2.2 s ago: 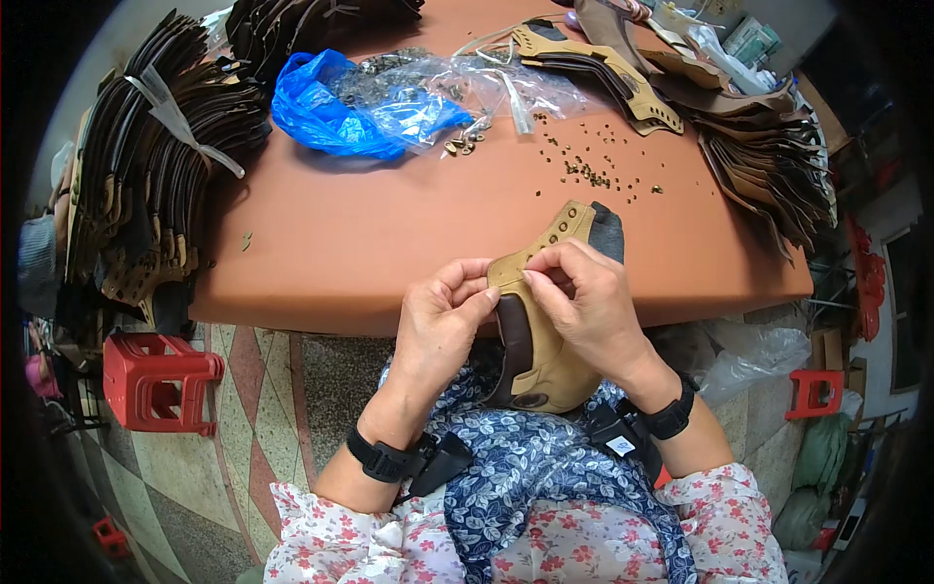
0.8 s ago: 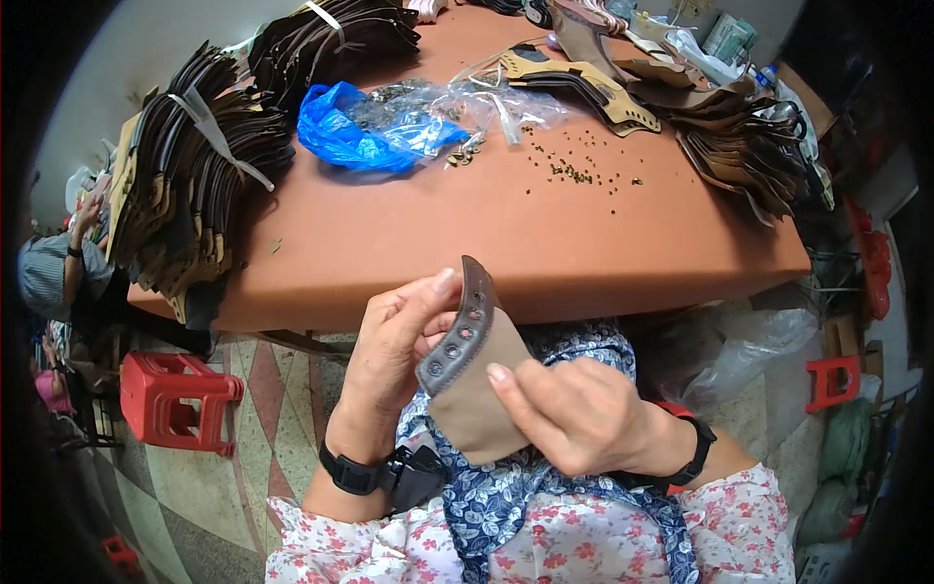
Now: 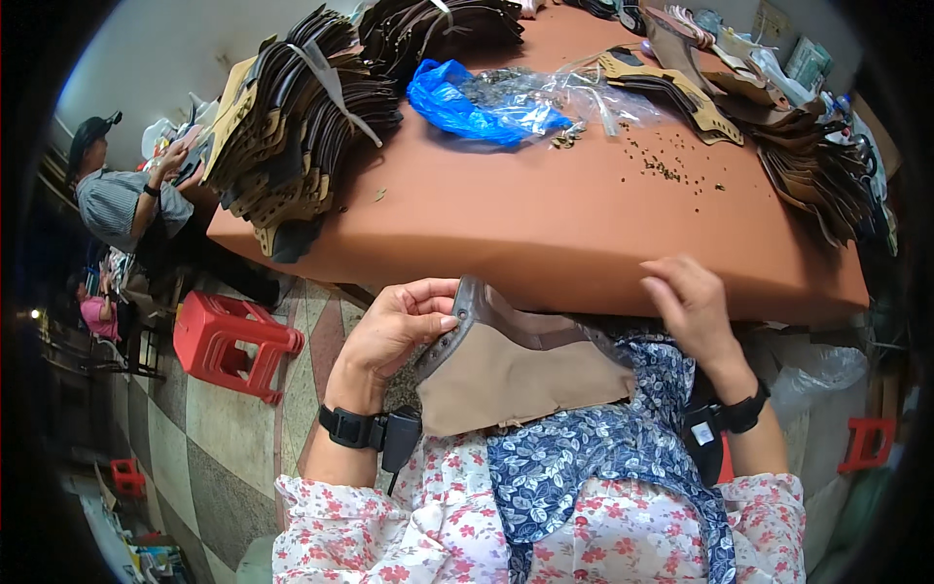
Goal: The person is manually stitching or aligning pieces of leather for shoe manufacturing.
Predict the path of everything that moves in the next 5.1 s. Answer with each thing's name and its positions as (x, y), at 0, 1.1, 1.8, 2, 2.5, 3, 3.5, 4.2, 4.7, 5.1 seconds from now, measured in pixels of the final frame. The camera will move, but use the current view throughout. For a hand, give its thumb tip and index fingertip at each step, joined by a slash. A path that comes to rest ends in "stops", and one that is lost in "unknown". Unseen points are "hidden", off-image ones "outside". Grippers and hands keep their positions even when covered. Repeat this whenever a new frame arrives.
tan and brown leather shoe upper: (514, 365) (620, 335) (598, 321) (588, 315) (586, 318) (588, 320) (588, 322) (591, 321) (613, 315) (613, 316)
small metal rivet: hidden (690, 213) (674, 216) (603, 253) (598, 254) hidden hidden hidden hidden hidden
left hand: (452, 321)/(465, 289) (560, 303)/(592, 268) (575, 266)/(587, 258) (577, 264)/(588, 259) (581, 265)/(593, 261) (581, 266)/(594, 257) (584, 263)/(585, 259) (591, 264)/(592, 267) (574, 270)/(573, 276) (572, 271)/(572, 274)
right hand: (649, 285)/(649, 272) (697, 217)/(698, 212) (679, 221)/(676, 224) (619, 254)/(617, 253) (608, 259)/(609, 254) (606, 254)/(611, 249) (606, 253)/(615, 253) (608, 253)/(609, 253) (711, 200)/(709, 200) (710, 185)/(708, 185)

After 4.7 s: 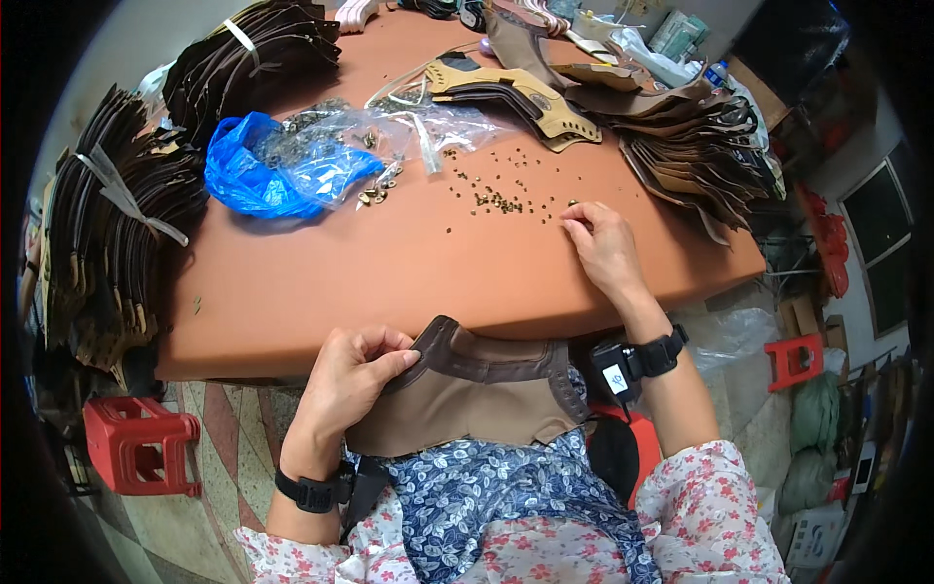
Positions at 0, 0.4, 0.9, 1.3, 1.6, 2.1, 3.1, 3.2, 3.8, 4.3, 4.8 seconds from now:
right hand: (567, 221)/(565, 219) (565, 201)/(562, 200) (531, 183)/(532, 183) (530, 188)/(534, 186) (546, 249)/(543, 249) (549, 255)/(546, 247) (538, 261)/(537, 256) (534, 262)/(533, 257) (524, 264)/(529, 262) (523, 250)/(526, 249) (533, 238)/(531, 237)

